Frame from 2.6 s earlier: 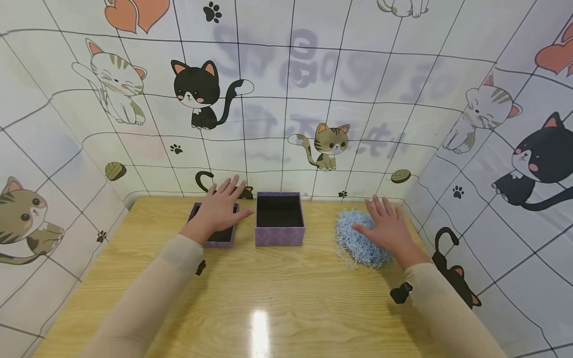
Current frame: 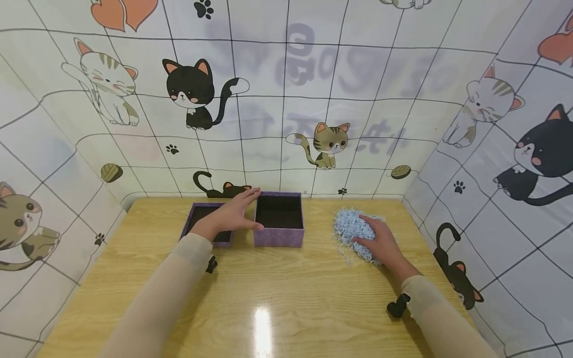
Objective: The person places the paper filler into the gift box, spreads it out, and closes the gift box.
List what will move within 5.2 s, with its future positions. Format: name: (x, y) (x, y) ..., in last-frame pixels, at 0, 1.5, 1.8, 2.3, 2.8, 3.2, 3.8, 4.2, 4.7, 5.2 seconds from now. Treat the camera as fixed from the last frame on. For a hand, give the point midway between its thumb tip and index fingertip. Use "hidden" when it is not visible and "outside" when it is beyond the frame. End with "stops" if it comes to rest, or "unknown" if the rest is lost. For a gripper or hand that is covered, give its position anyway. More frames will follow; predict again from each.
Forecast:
light blue shredded paper filler: (356, 234) (347, 212) (340, 205) (326, 198) (312, 196) (300, 198) (287, 203) (281, 207) (275, 210) (272, 213)
right hand: (360, 227) (354, 202) (346, 195) (333, 189) (318, 186) (306, 190) (291, 196) (284, 199) (275, 202) (268, 203)

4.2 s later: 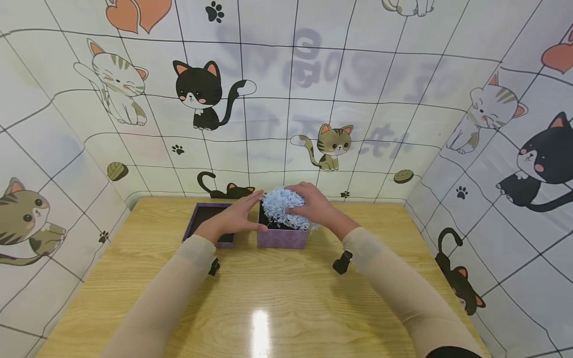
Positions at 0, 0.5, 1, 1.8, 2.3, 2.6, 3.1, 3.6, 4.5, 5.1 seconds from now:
light blue shredded paper filler: (285, 208) (279, 211) (276, 214) (275, 215) (279, 216) (279, 217) (276, 218) (282, 216) stops
right hand: (288, 200) (279, 203) (272, 204) (271, 208) (279, 208) (281, 216) (279, 218) (305, 211) (338, 244) (337, 246)

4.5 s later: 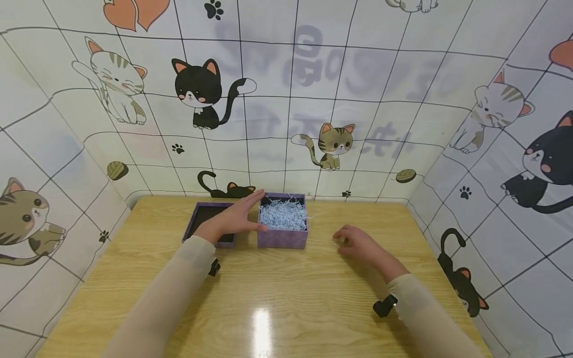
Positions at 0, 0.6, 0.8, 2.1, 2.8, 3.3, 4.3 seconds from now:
right hand: (339, 244) (338, 246) (339, 247) (321, 217) (293, 209) (288, 208) (275, 214)

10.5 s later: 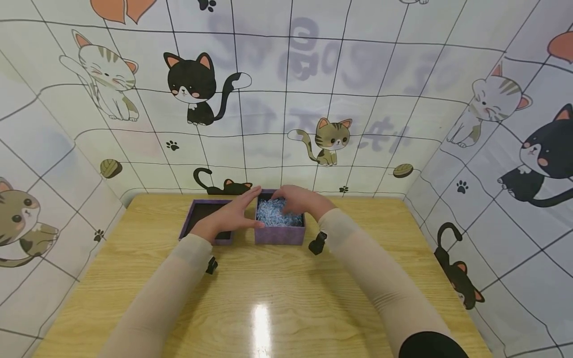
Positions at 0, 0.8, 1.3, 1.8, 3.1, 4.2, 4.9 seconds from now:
right hand: (279, 208) (276, 212) (278, 213) (275, 215) (268, 220) (265, 215) (269, 209)

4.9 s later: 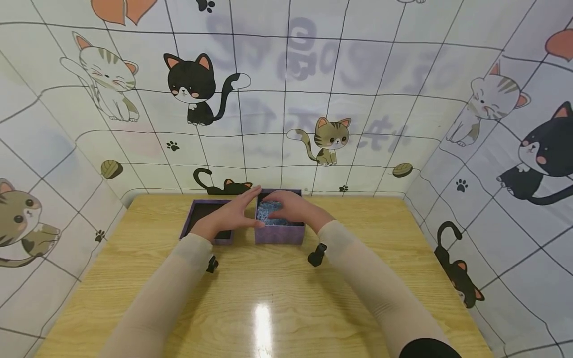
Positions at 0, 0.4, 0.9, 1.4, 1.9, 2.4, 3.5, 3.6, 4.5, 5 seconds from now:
purple gift box lid: (208, 221) (208, 221) (208, 221) (208, 221) (208, 221) (208, 221) (209, 222) (209, 222) (207, 213) (209, 207)
right hand: (269, 209) (278, 204) (282, 203) (261, 210) (236, 218) (226, 231) (230, 227) (229, 228) (222, 220) (224, 214)

